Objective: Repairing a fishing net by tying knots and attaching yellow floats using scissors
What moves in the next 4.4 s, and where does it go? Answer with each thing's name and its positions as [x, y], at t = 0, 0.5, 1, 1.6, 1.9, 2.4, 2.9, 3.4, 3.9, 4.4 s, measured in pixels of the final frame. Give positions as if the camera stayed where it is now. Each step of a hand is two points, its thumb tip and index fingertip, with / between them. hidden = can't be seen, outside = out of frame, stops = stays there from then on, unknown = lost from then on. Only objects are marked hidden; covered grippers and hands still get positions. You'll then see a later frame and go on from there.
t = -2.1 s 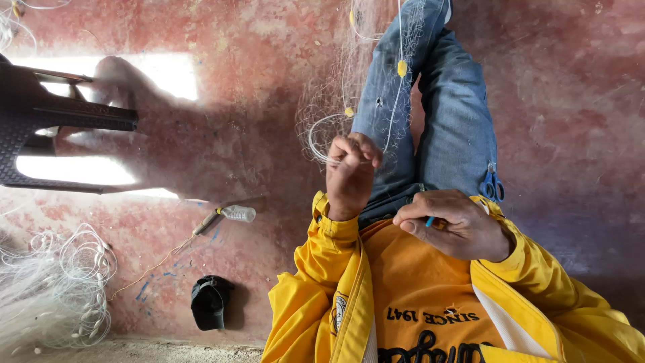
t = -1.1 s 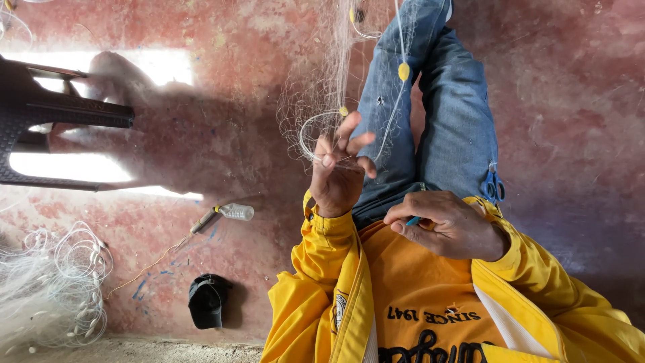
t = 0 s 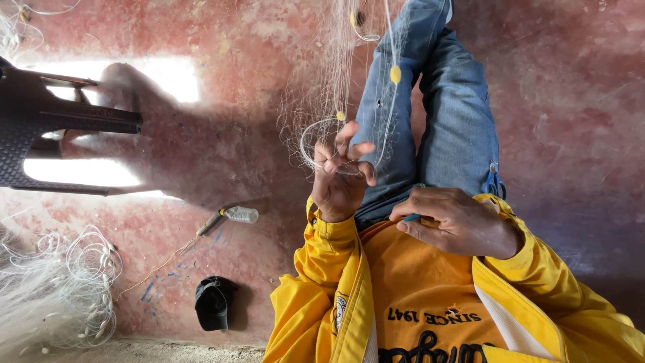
fishing net with white rope and yellow floats: [345, 98] [354, 97] [355, 98] [352, 98] [352, 99] stops
blue netting needle: [415, 218] [419, 216] [469, 149] [403, 133] [402, 130] [401, 139] [394, 142] [520, 225] [403, 255] [402, 163]
left hand: [332, 163]/[335, 165] [344, 160]/[344, 159] [359, 155]/[359, 156] [358, 160]/[360, 162] [359, 162]/[361, 162] [360, 158]/[362, 160] [371, 160]/[373, 158] [359, 152]/[361, 151] [398, 169]/[370, 162] [370, 160]/[367, 163]
right hand: [400, 226]/[383, 216] [402, 225]/[387, 215] [471, 155]/[446, 137] [409, 132]/[398, 124] [408, 129]/[402, 125] [407, 135]/[400, 132] [397, 144]/[387, 127] [547, 238]/[523, 233] [402, 256]/[388, 261] [404, 164]/[398, 151]

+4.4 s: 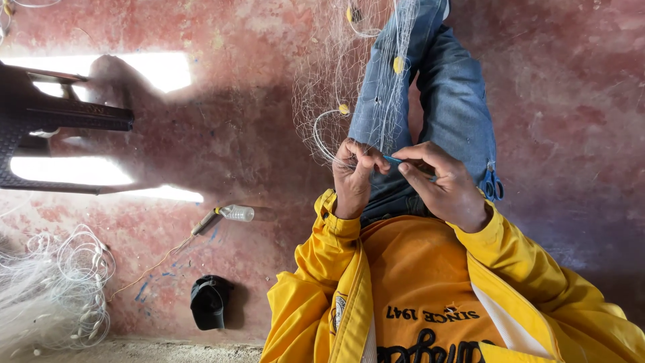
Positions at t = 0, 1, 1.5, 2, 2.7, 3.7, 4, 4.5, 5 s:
blue netting needle: [400, 162] [518, 194] [433, 172] [402, 193] [399, 191] [427, 209] [434, 188] [415, 196] [426, 207]
left hand: [368, 159]/[365, 162] [373, 157]/[366, 162] [373, 159]/[370, 165] [369, 158]/[369, 165] [368, 153]/[384, 148] [391, 157]/[383, 153] [378, 154]/[376, 150] [358, 162]/[360, 156] [388, 171]/[369, 162]
right hand: [402, 163]/[396, 150] [503, 206]/[501, 193] [419, 176]/[411, 160] [389, 195]/[380, 185] [391, 193]/[381, 190] [404, 209]/[389, 204] [413, 189]/[401, 184] [398, 205]/[390, 192] [396, 201]/[379, 197]

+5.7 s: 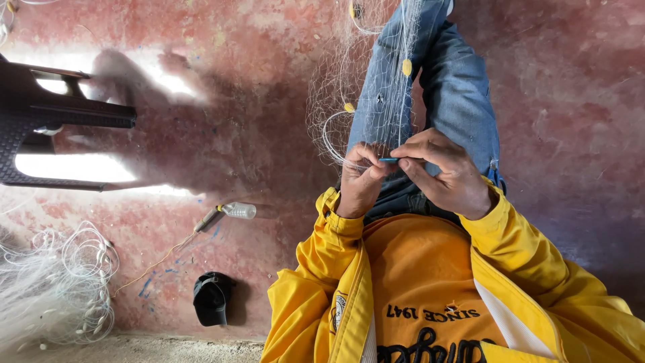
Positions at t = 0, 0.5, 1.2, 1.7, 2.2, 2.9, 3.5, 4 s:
fishing net with white rope and yellow floats: [364, 95] [369, 95] [367, 94] [362, 94] [361, 94] [361, 97] [335, 95] [345, 91]
blue netting needle: [395, 160] [400, 165] [429, 203] [476, 169] [430, 180] [472, 168] [443, 184] [446, 183]
left hand: [378, 168]/[375, 165] [372, 157]/[382, 164] [397, 181]/[383, 150] [379, 158]/[382, 150] [387, 159]/[386, 149] [379, 161]/[377, 157] [351, 164]/[350, 160] [362, 163]/[362, 157]
right hand: [402, 160]/[393, 151] [406, 171]/[401, 157] [445, 230]/[428, 224] [472, 172]/[458, 158] [417, 183]/[404, 182] [457, 178]/[457, 187] [419, 188]/[417, 191] [421, 189]/[420, 189]

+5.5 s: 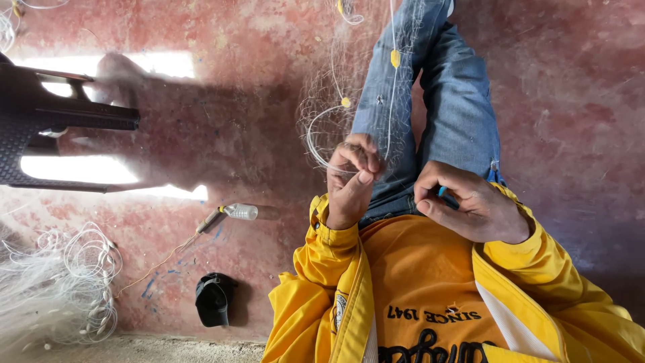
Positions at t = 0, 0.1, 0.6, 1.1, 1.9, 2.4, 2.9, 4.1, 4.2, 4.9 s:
fishing net with white rope and yellow floats: [358, 93] [353, 93] [353, 92] [346, 94] [349, 93] [358, 96] [367, 96] [373, 94] [375, 94] [355, 88]
blue netting needle: [445, 195] [445, 192] [426, 204] [457, 190] [412, 173] [391, 167] [395, 161] [404, 162] [403, 160] [456, 165]
left hand: [370, 173]/[362, 169] [365, 170]/[357, 167] [394, 175]/[364, 173] [354, 153]/[357, 168] [359, 152]/[358, 166] [366, 155]/[364, 169] [376, 153]/[374, 169] [388, 155]/[389, 169] [389, 154]/[389, 170] [370, 151]/[372, 161]
right hand: [418, 200]/[416, 201] [419, 199]/[417, 200] [403, 221]/[393, 214] [474, 209]/[439, 197] [401, 176]/[383, 172] [396, 162]/[386, 164] [395, 169]/[387, 167] [405, 163]/[395, 151] [406, 160]/[399, 150] [433, 175]/[426, 152]

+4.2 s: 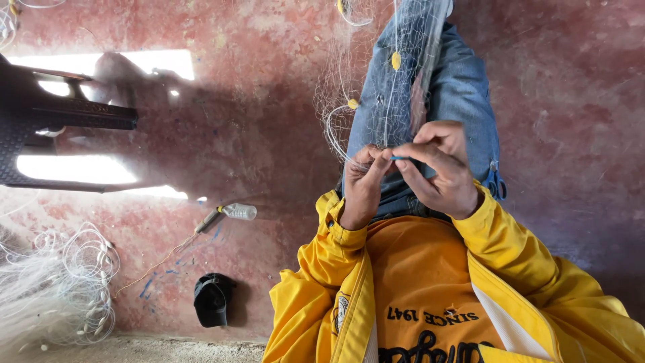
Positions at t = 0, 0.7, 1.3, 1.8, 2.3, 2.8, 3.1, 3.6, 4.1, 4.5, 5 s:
fishing net with white rope and yellow floats: [375, 91] [355, 84] [354, 86] [356, 86] [356, 87] [331, 90] [334, 92] [335, 94] [325, 97] [342, 95] [342, 95]
blue netting needle: [403, 158] [456, 163] [449, 176] [427, 205] [436, 221] [459, 271] [459, 320] [459, 340] [452, 314] stops
left hand: [389, 152]/[389, 168] [370, 148]/[372, 159] [367, 146]/[371, 158] [389, 151]/[370, 161] [386, 145]/[369, 164] [329, 153]/[328, 158] [330, 169]/[330, 176] [331, 173]/[331, 173] [321, 173]/[322, 175] [328, 175]/[330, 177] [344, 174]/[342, 172]
right hand: [406, 157]/[399, 147] [433, 173]/[426, 150] [427, 182]/[417, 178] [408, 211]/[393, 203] [403, 224]/[386, 213] [451, 277]/[416, 277] [468, 357]/[425, 359] outside/[481, 356] [470, 182]/[465, 150] [488, 188]/[490, 165] [493, 205]/[497, 197]

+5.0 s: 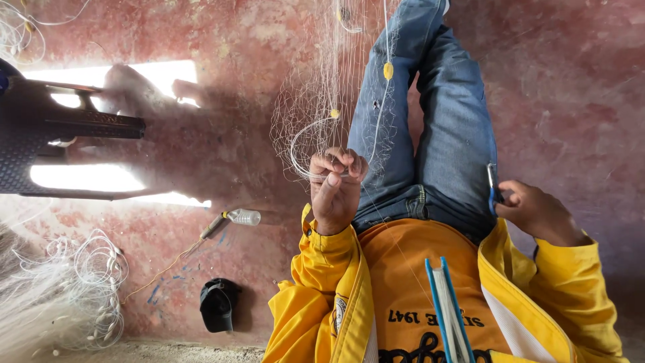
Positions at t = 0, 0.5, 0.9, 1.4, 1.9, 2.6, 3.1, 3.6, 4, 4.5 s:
fishing net with white rope and yellow floats: [335, 99] [342, 101] [346, 100] [354, 100] [352, 100] [325, 94] [325, 93] [326, 95] [320, 96] [342, 101]
blue-handled scissors: [494, 190] [479, 182] [422, 174] [417, 166] [417, 163] [498, 205] [493, 184] stops
left hand: [338, 176]/[336, 174] [362, 180]/[362, 176] [360, 181]/[366, 174] [369, 179]/[376, 168] [367, 178]/[376, 169] [311, 153]/[320, 151] [307, 152]/[314, 149] [307, 153]/[317, 148] [294, 158]/[299, 153] [300, 168]/[307, 164]
right hand: [491, 205]/[495, 198] [475, 214]/[482, 172] [429, 176]/[418, 158] [423, 167]/[416, 150] [425, 164]/[419, 147] [492, 222]/[502, 190] [480, 190]/[495, 183] [474, 184]/[494, 182] [476, 176]/[479, 172] [418, 128]/[406, 131]

